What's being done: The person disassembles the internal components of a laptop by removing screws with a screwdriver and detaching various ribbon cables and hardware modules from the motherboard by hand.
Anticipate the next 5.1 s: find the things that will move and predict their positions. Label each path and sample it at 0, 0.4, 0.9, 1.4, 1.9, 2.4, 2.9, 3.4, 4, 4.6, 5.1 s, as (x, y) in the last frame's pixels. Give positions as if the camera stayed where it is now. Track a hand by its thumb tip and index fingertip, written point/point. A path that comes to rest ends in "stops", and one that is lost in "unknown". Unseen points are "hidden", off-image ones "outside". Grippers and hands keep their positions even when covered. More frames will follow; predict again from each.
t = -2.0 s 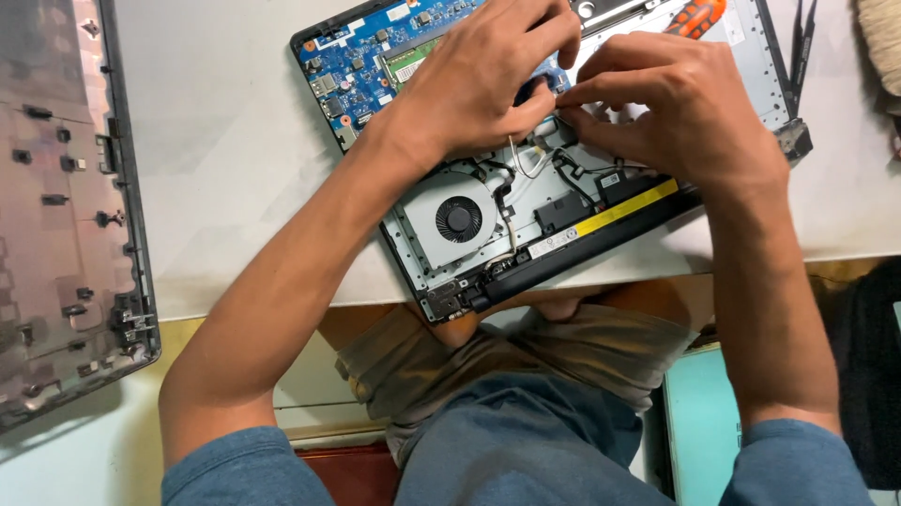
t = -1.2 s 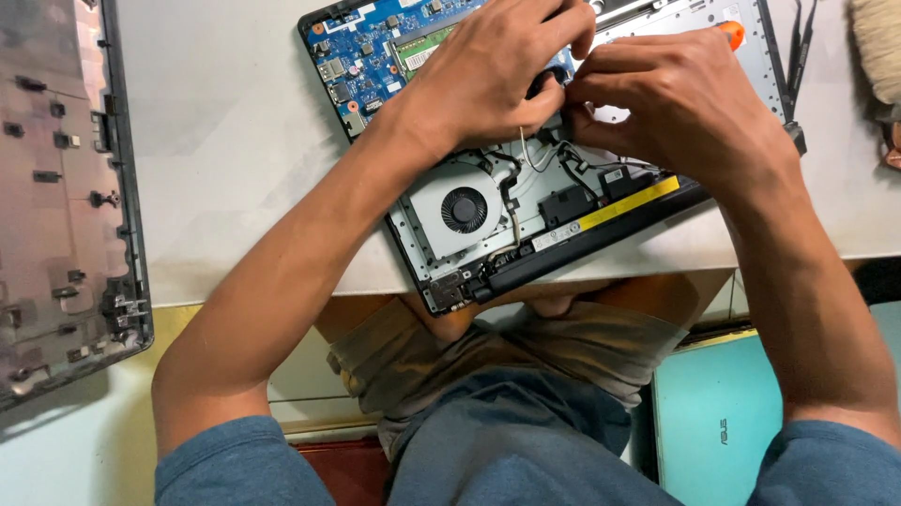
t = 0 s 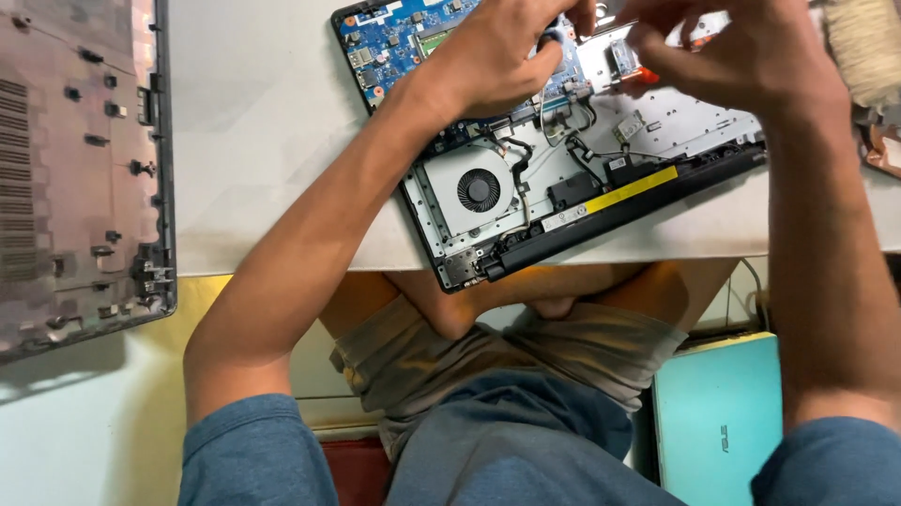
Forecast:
thin grey antenna wire: (548, 136) (548, 136) (551, 157) (543, 160) (545, 160) (553, 146) (553, 146) (553, 146) hidden hidden hidden
left hand: (558, 45)/(578, 36) (547, 45)/(565, 33) (545, 44)/(575, 35) (551, 47)/(578, 36) (553, 48)/(578, 37) (555, 45)/(576, 37) (553, 44)/(579, 31) (560, 49)/(585, 34) (558, 87)/(565, 53) (560, 107)/(570, 79) (562, 96)/(571, 71)
right hand: (633, 42)/(630, 20) (589, 118)/(600, 124) (564, 118)/(591, 128) (577, 118)/(589, 125) (586, 119)/(595, 121) (582, 107)/(599, 115) (547, 178)/(565, 175) (603, 153)/(583, 136) (560, 129)/(579, 137) (571, 126)/(578, 135) (572, 125)/(579, 134)

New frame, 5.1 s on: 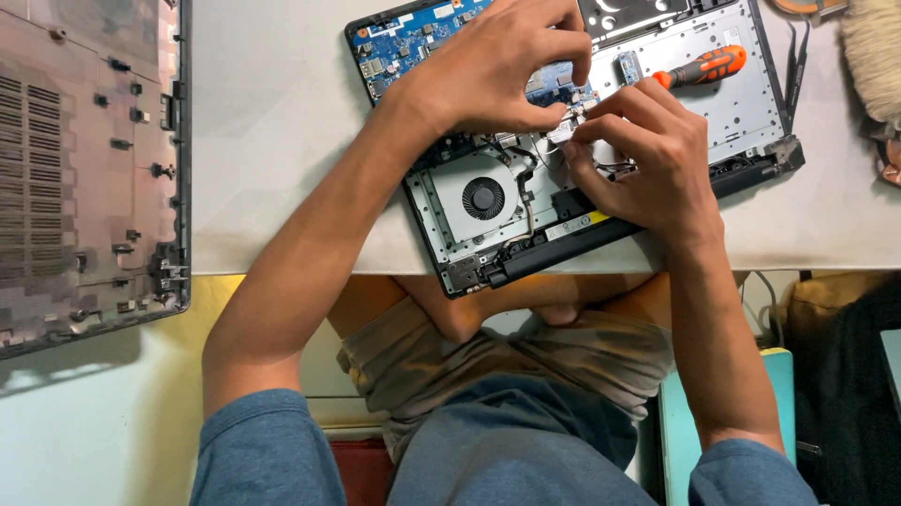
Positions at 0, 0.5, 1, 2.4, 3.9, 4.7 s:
left hand: (564, 106)/(573, 81) (563, 93)/(567, 78) (559, 92)/(566, 77) (563, 118)/(568, 92) (561, 137)/(546, 111) (556, 124)/(545, 109)
right hand: (573, 135)/(580, 145) (573, 130)/(567, 117) (569, 136)/(557, 115) (589, 144)/(568, 127) (573, 132)/(562, 107) (569, 133)/(558, 127)

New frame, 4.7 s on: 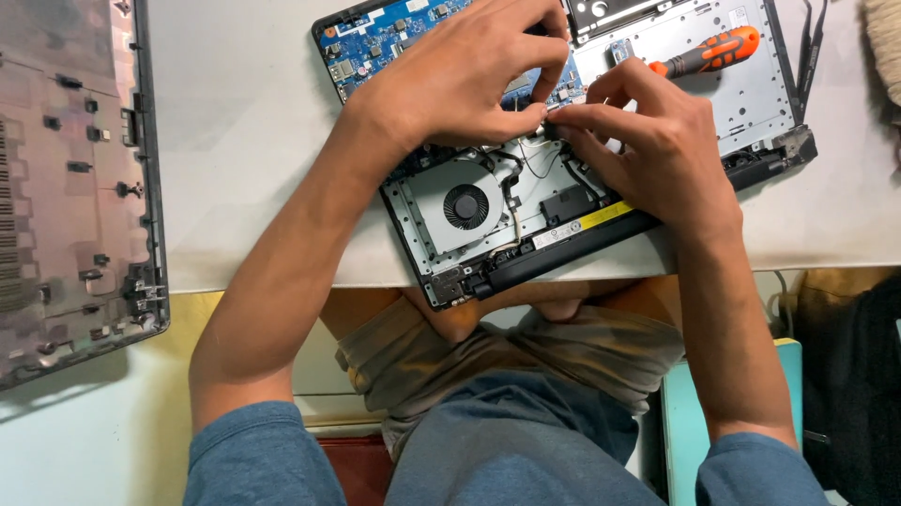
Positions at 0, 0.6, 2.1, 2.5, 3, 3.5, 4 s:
left hand: (548, 109)/(535, 94) (548, 103)/(535, 94) (552, 122)/(539, 97) (537, 112)/(522, 116) (564, 143)/(544, 121) (557, 127)/(535, 121) (561, 141)/(537, 130)
right hand: (562, 119)/(550, 113) (553, 118)/(568, 95) (551, 118)/(571, 92) (549, 119)/(570, 91) (554, 114)/(568, 92) (577, 125)/(558, 109) (563, 141)/(546, 119)

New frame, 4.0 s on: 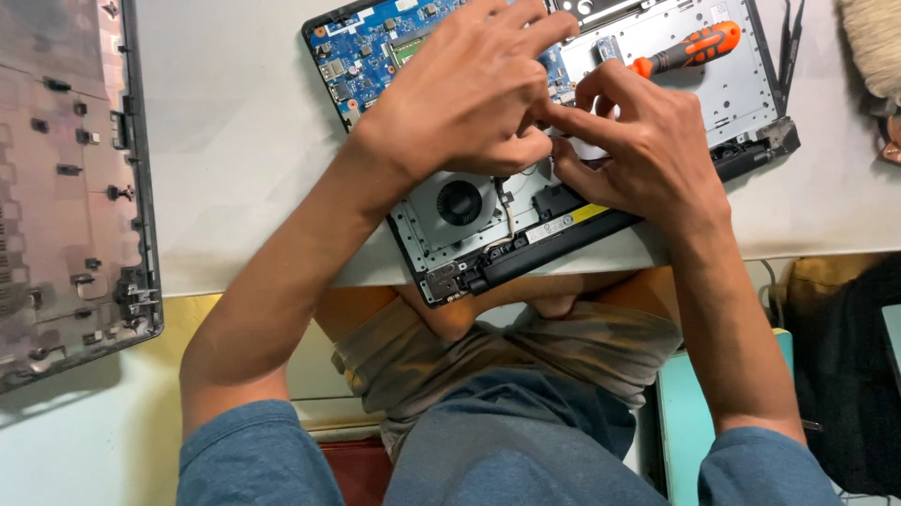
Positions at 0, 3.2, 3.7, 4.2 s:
right hand: (557, 132)/(540, 111) (546, 152)/(533, 127) (537, 166)/(525, 124) (543, 141)/(546, 109)

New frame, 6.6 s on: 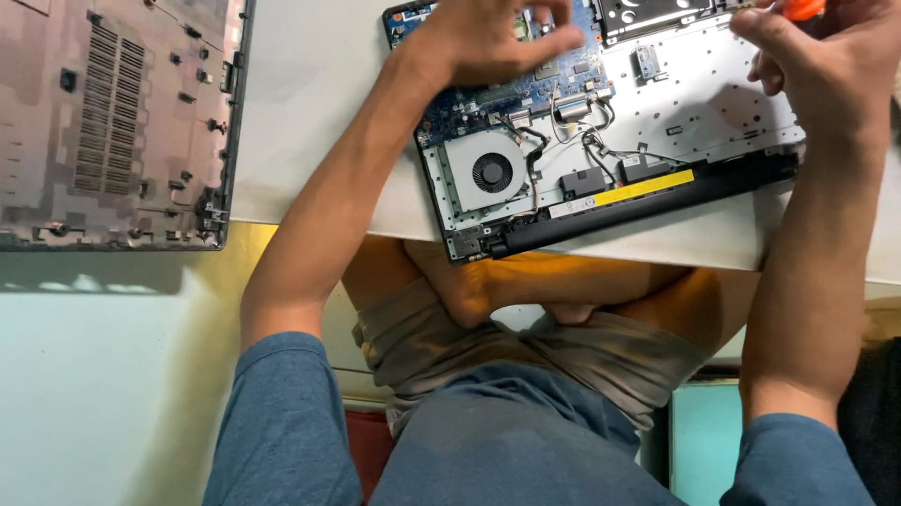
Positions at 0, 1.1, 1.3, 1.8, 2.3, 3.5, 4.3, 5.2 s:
orange and black screwdriver: (797, 8) (650, 82) (648, 80) (627, 114) (629, 120) (620, 128) (649, 98) (620, 136)
thin grey antenna wire: (562, 138) (577, 140) (575, 137) (580, 115) (576, 110) (568, 117) (561, 133) (559, 137)
left hand: (584, 58)/(568, 54) (571, 123)/(548, 115) (556, 130)/(546, 89) (563, 64)/(558, 59) (560, 82)/(554, 73) (572, 79)/(554, 73) (566, 114)/(550, 78) (564, 124)/(550, 82)
right hand: (739, 10)/(758, 23) (598, 87)/(633, 74) (606, 77)/(612, 66) (591, 111)/(583, 106) (586, 117)/(591, 115) (577, 128)/(584, 124) (595, 117)/(603, 92) (598, 146)/(574, 139)

